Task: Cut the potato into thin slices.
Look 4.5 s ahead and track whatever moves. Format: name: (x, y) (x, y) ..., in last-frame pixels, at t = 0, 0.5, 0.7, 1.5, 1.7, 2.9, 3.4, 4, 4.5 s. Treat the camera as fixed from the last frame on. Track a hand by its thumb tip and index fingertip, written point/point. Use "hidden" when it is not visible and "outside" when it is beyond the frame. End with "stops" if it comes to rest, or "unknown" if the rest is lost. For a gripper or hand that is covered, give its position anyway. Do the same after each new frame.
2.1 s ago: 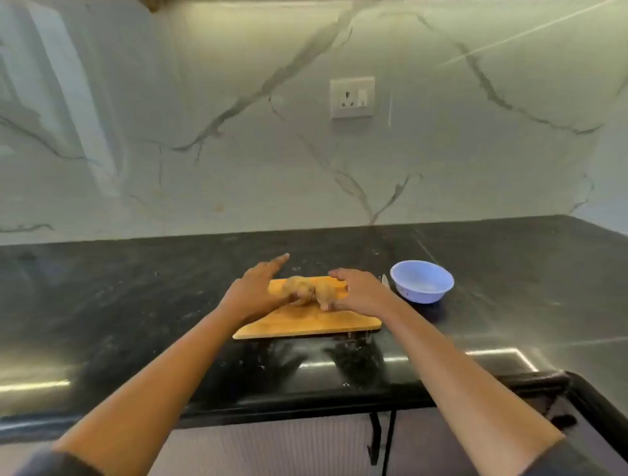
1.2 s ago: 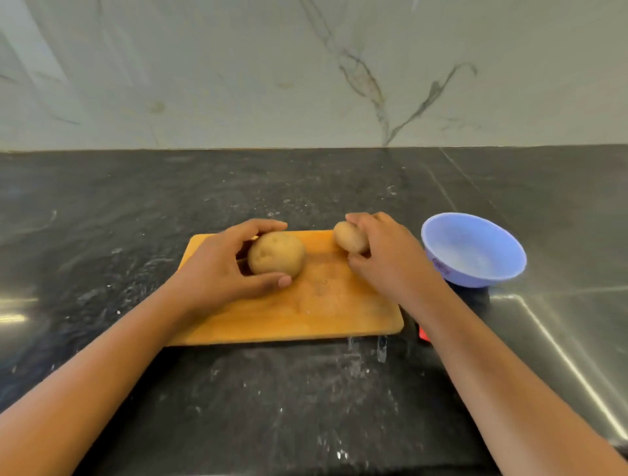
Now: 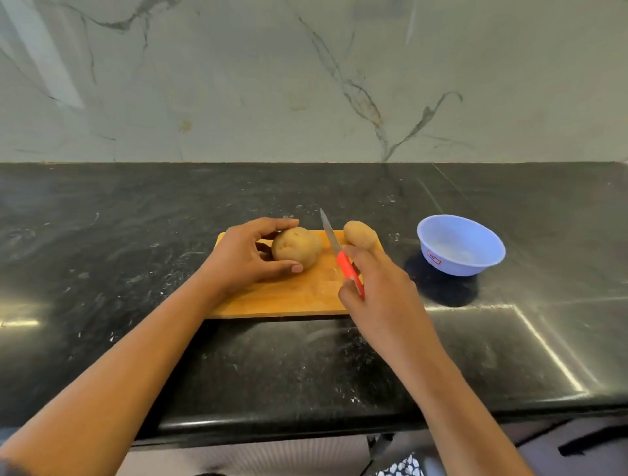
red-handled knife: (341, 255) (334, 251) (333, 250) (325, 254) (319, 248) (329, 280) (325, 252) (322, 249) (316, 250)
right hand: (345, 273)/(336, 243) (340, 267)/(333, 232) (338, 258)/(334, 225) (337, 260)/(329, 223) (332, 255)/(325, 221) (342, 280)/(340, 243) (338, 258)/(331, 227) (329, 250)/(323, 226) (321, 252)/(316, 236)

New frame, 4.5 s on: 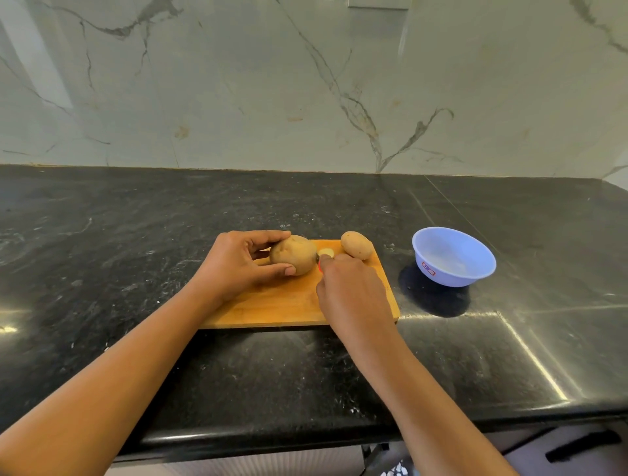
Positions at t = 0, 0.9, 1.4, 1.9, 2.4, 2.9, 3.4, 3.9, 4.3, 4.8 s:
red-handled knife: (321, 263) (341, 265) (328, 261) (321, 258) (317, 269) (340, 275) (325, 259) (321, 256) (321, 260) (312, 261)
right hand: (321, 263)/(315, 246) (344, 265)/(340, 235) (326, 259)/(321, 233) (323, 255)/(316, 245) (319, 271)/(314, 265) (340, 275)/(335, 244) (326, 259)/(320, 234) (320, 253)/(316, 226) (321, 258)/(313, 243) (311, 261)/(307, 246)

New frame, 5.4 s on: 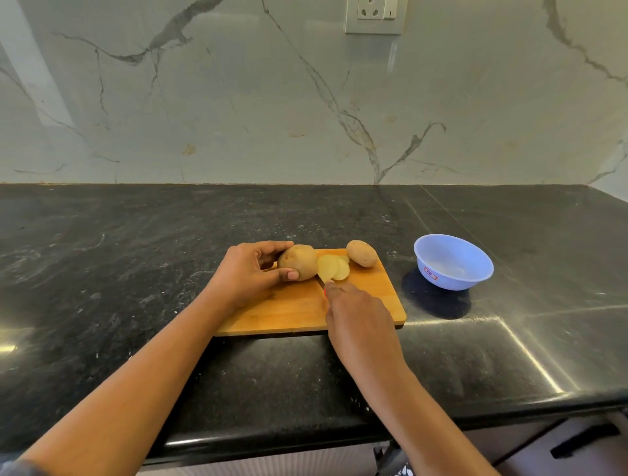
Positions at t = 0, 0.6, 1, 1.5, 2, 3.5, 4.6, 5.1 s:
red-handled knife: (324, 287) (332, 263) (328, 263) (322, 264) (321, 263) (316, 286) (318, 266) (311, 259)
right hand: (323, 293)/(319, 260) (333, 264)/(331, 252) (328, 261)/(325, 248) (322, 262)/(319, 255) (323, 259)/(318, 252) (318, 284)/(317, 290) (319, 263)/(315, 253) (315, 261)/(314, 267)

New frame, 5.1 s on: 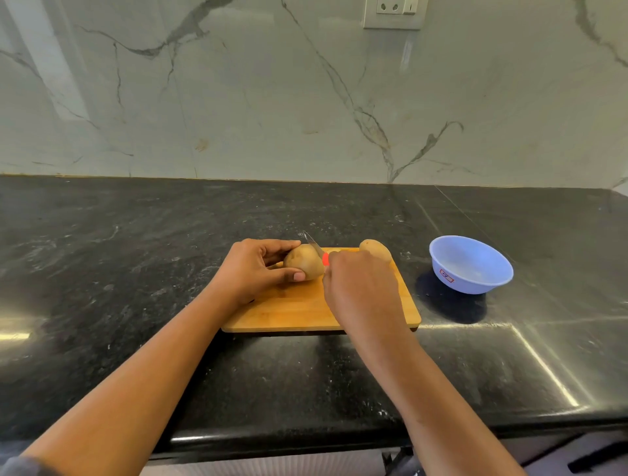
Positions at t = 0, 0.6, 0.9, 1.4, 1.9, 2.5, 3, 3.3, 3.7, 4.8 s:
large potato: (304, 261) (302, 261) (302, 261) (302, 261) (300, 261) (298, 259) (295, 251) (284, 265) (297, 265) (300, 262)
red-handled knife: (325, 257) (320, 264) (320, 267) (322, 277) (320, 283) (366, 262) (367, 267) (360, 270) (345, 282) (336, 280)
left hand: (303, 277)/(300, 239) (303, 275)/(300, 242) (303, 274)/(300, 240) (301, 273)/(299, 241) (300, 273)/(299, 240) (316, 278)/(305, 228) (306, 266)/(299, 224) (291, 281)/(289, 243) (304, 283)/(299, 242) (302, 280)/(296, 243)
right hand: (329, 259)/(327, 265) (327, 276)/(320, 267) (327, 280)/(324, 249) (325, 292)/(323, 262) (324, 296)/(325, 263) (372, 264)/(371, 249) (371, 269)/(367, 246) (366, 272)/(366, 247) (348, 285)/(349, 253) (336, 283)/(338, 248)

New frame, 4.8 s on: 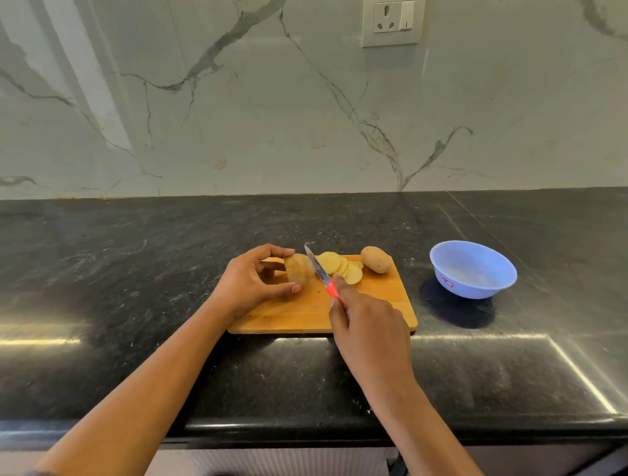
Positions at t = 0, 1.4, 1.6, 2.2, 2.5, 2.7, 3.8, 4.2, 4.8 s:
red-handled knife: (329, 285) (317, 283) (312, 274) (318, 302) (324, 280) (317, 278) (306, 271) (309, 280) (304, 286)
right hand: (328, 287)/(331, 255) (326, 286)/(323, 249) (319, 278)/(317, 243) (323, 305)/(324, 268) (326, 277)/(328, 246) (320, 275)/(322, 245) (310, 274)/(309, 247) (316, 281)/(313, 250) (311, 295)/(311, 283)

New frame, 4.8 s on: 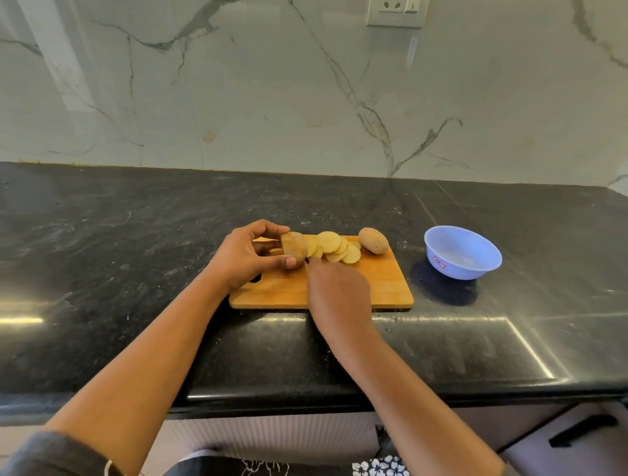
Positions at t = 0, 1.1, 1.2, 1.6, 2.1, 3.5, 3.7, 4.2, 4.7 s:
red-handled knife: (307, 263) (318, 250) (316, 250) (315, 249) (308, 245) (307, 260) (302, 262) (326, 261) (313, 252)
right hand: (314, 272)/(313, 260) (320, 245)/(318, 222) (319, 244)/(317, 221) (318, 244)/(315, 221) (311, 243)/(307, 231) (312, 265)/(310, 236) (306, 269)/(306, 255) (329, 257)/(331, 228) (316, 246)/(315, 220)

